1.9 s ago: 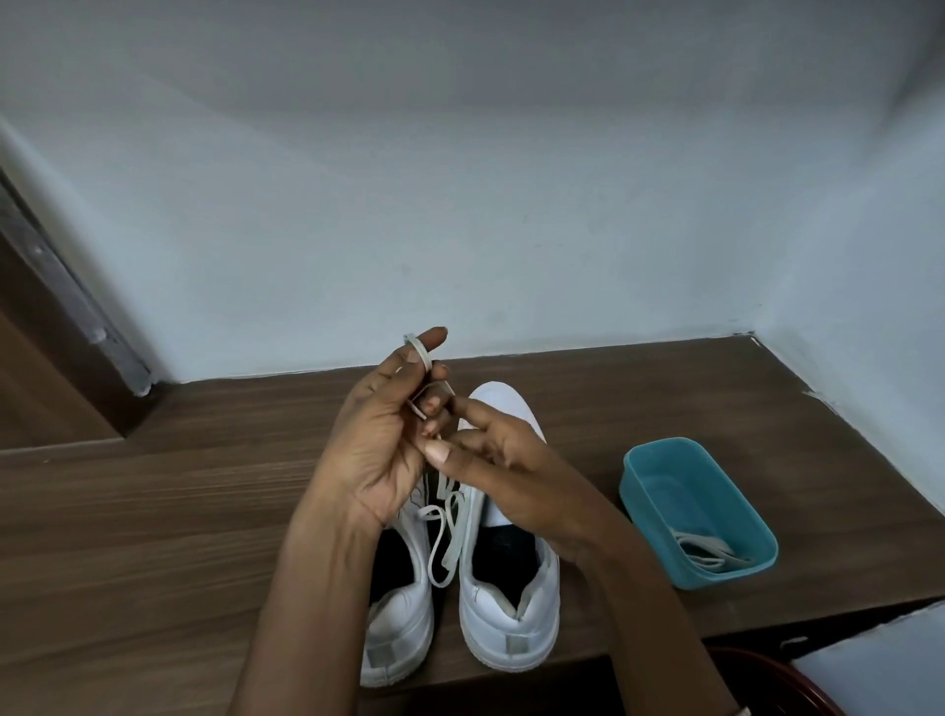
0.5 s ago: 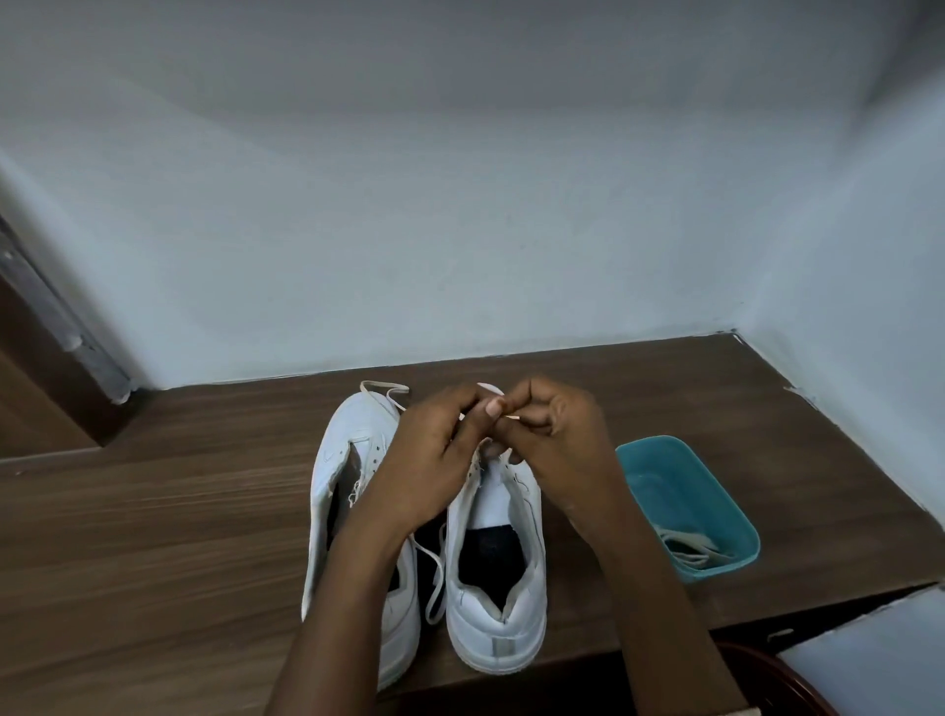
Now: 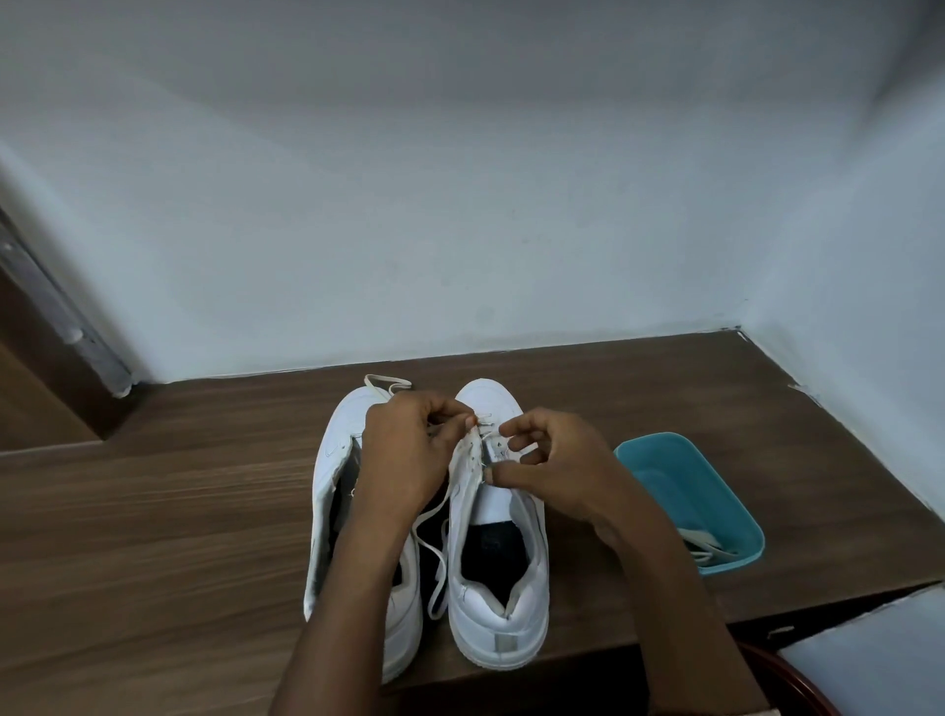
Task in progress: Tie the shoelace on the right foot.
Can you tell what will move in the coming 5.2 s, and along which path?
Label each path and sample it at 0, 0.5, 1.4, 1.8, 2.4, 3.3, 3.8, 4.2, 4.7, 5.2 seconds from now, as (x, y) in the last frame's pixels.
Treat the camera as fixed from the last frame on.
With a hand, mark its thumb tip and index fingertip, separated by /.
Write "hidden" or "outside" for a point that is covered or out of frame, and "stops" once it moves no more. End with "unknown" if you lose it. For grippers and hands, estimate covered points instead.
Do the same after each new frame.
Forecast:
white shoelace: (475, 434) (497, 437) (510, 435) (515, 430) (566, 438) (531, 431) (558, 443) (504, 440) (527, 433) (521, 438)
left hand: (470, 416)/(476, 415) (485, 432)/(483, 442) (497, 431)/(501, 436) (497, 424)/(493, 417) (515, 430)/(520, 436) (497, 449)/(458, 436) (494, 446)/(474, 460) (489, 448)/(473, 467) stops
right hand: (482, 471)/(499, 433) (513, 443)/(518, 455) (517, 431)/(512, 439) (553, 408)/(546, 413) (702, 380)/(701, 380) (574, 412)/(572, 417) (702, 396)/(709, 379) (514, 444)/(509, 435) (633, 403)/(632, 398) (535, 439)/(529, 416)

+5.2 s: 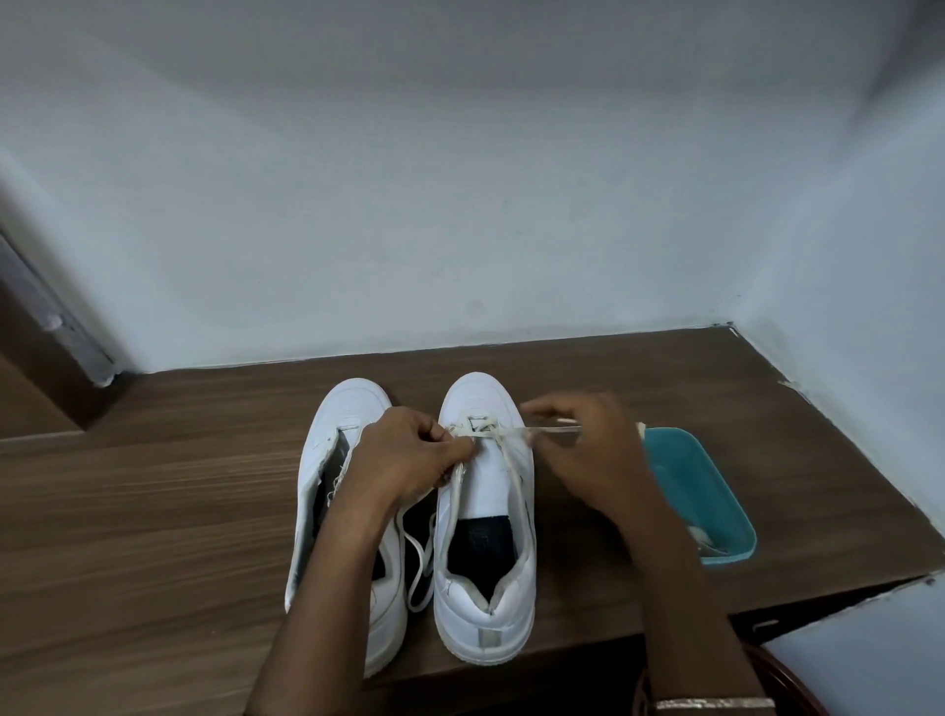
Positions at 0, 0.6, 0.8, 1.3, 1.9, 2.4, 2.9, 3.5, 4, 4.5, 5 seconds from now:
white shoelace: (509, 431) (506, 429) (502, 428) (494, 425) (494, 429) (491, 430) (459, 441) (462, 436) (457, 443) stops
left hand: (474, 440)/(457, 458) (462, 449)/(447, 467) (462, 449)/(449, 461) (470, 420)/(464, 413) (477, 443)/(456, 421) (474, 455)/(459, 456) (448, 455)/(453, 452) (439, 458)/(447, 455) stops
right hand: (524, 432)/(518, 410) (568, 410)/(566, 415) (559, 404)/(559, 409) (507, 411)/(523, 443) (529, 414)/(535, 436) (580, 416)/(569, 370) (474, 429)/(476, 407) (487, 427)/(484, 424) (468, 441)/(475, 436) (464, 448)/(475, 440) (461, 449)/(464, 443)

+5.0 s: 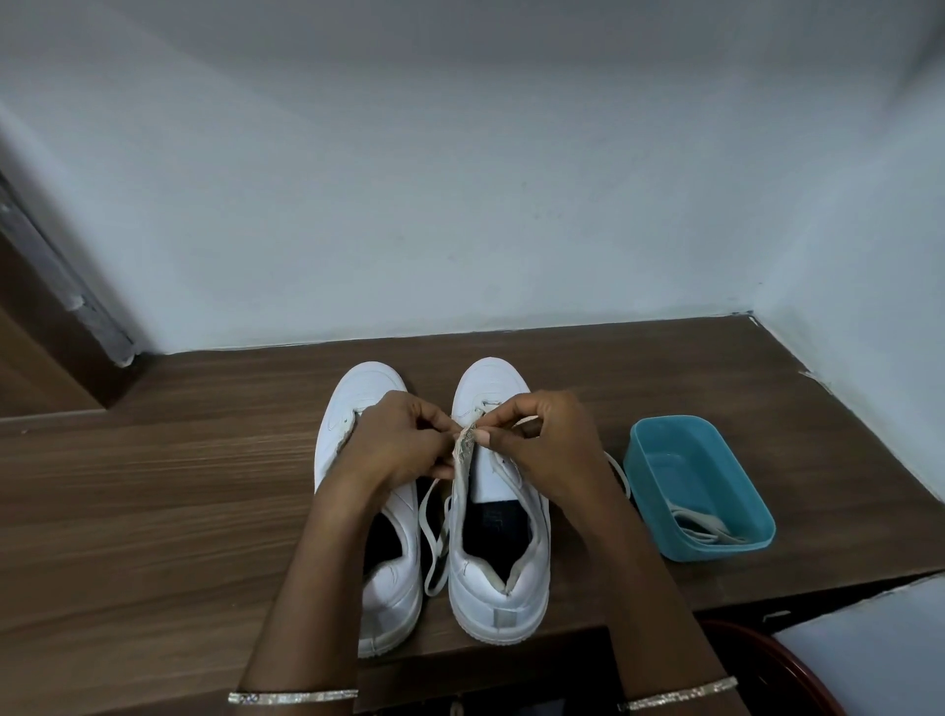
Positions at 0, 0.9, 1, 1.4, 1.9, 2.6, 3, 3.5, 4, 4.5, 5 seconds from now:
white shoelace: (472, 428) (479, 431) (480, 429) (477, 430) (466, 428) (468, 430) (463, 424) (461, 432) (450, 435) (449, 464) (427, 499)
left hand: (454, 439)/(464, 444) (445, 436)/(432, 440) (435, 410)/(428, 425) (364, 328)/(361, 366) (421, 382)/(427, 404) (437, 431)/(426, 428) (418, 362)/(433, 385) (446, 363)/(448, 376) (432, 348)/(433, 376) (451, 490)/(434, 540) (454, 499)/(435, 525)
right hand: (476, 432)/(479, 427) (548, 401)/(535, 388) (550, 402)/(537, 389) (546, 399)/(542, 401) (482, 418)/(504, 417) (526, 468)/(551, 476) (524, 466)/(547, 478) (463, 454)/(506, 448) (462, 451)/(488, 444) (482, 459)/(485, 423) (442, 441)/(439, 433)

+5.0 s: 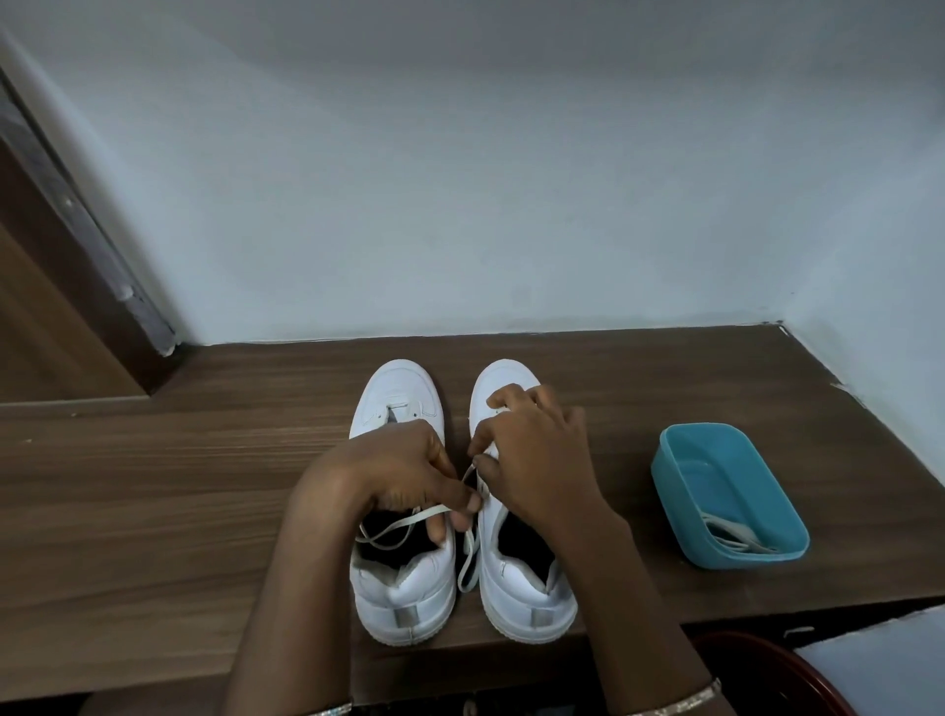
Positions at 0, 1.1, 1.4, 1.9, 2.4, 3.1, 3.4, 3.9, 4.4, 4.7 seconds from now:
white shoelace: (461, 495) (522, 400) (485, 400) (463, 413) (493, 403) (504, 412) (515, 421) (525, 420) stops
left hand: (489, 495)/(470, 520) (481, 376)/(494, 396) (407, 362)/(423, 363) (438, 355)/(437, 339) (450, 347)/(471, 324) (489, 395)/(497, 387) (506, 404)/(511, 405) (526, 420)/(526, 423) (536, 432)/(532, 431) (536, 425)/(531, 425)
right hand: (475, 439)/(471, 431) (597, 348)/(600, 336) (584, 371)/(591, 351) (460, 438)/(468, 437) (523, 397)/(538, 390) (524, 478)/(532, 426) (523, 441)/(537, 435) (543, 447)/(546, 437) (553, 415)/(544, 430) (551, 422)/(544, 427)

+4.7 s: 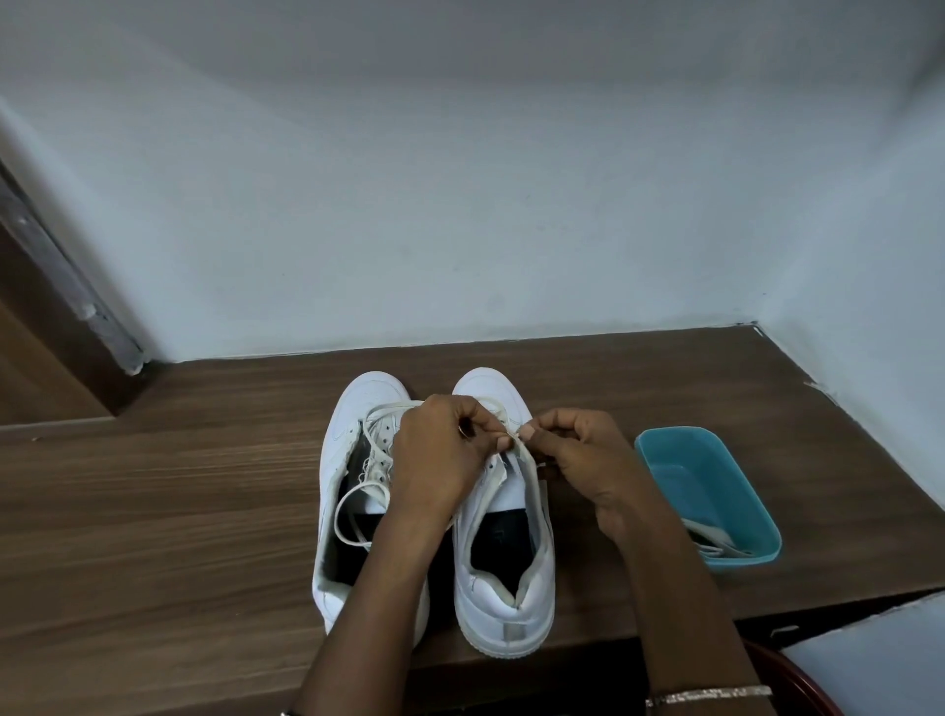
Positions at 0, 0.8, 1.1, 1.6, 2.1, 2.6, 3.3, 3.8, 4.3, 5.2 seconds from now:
white shoelace: (502, 425) (503, 413) (497, 411) (534, 436) (508, 441) (531, 425) (526, 433) (505, 422) (476, 418) (488, 442)
left hand: (509, 435)/(504, 435) (526, 376)/(532, 397) (502, 362)/(527, 363) (523, 474)/(469, 440) (516, 471)/(473, 481) (519, 473)/(482, 474) (516, 445)/(489, 440) (511, 398)/(514, 415) (462, 359)/(471, 376) (469, 478)/(462, 472)
right hand: (524, 432)/(518, 437) (564, 405)/(554, 380) (513, 418)/(506, 419) (658, 361)/(626, 366) (515, 442)/(513, 445) (573, 400)/(568, 397) (593, 383)/(581, 376) (559, 377)/(548, 367) (480, 415)/(482, 405) (502, 435)/(506, 436)

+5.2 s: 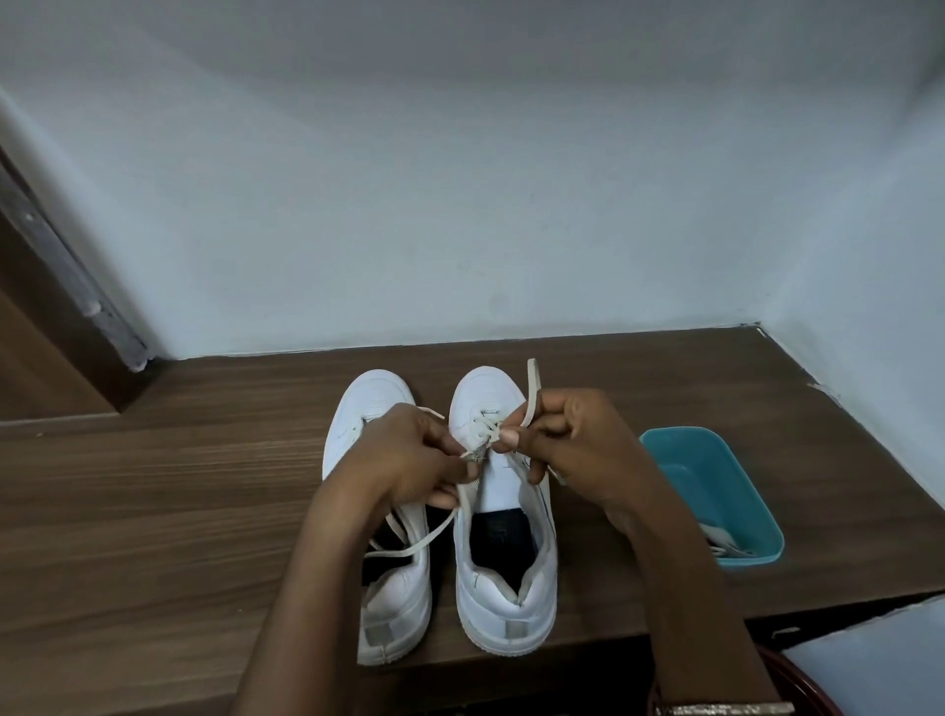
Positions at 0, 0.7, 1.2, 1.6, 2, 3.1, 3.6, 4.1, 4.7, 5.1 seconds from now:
white shoelace: (490, 440) (477, 448) (482, 447) (480, 445) (477, 450) (476, 446) (469, 448) (476, 446) (469, 442) (464, 444)
left hand: (471, 476)/(464, 470) (461, 453)/(468, 466) (452, 451)/(457, 463) (465, 453)/(465, 451) (454, 469)/(465, 467) (459, 459)/(445, 456) (365, 335)/(368, 366) (448, 450)/(441, 458) (445, 359)/(429, 400) (398, 340)/(400, 412)
right hand: (504, 433)/(508, 434) (477, 450)/(481, 444) (474, 474)/(491, 449) (481, 479)/(496, 445) (484, 479)/(496, 438) (482, 473)/(510, 454) (498, 471)/(534, 471) (507, 466)/(538, 471) (517, 467)/(540, 473) (494, 457)/(517, 446)

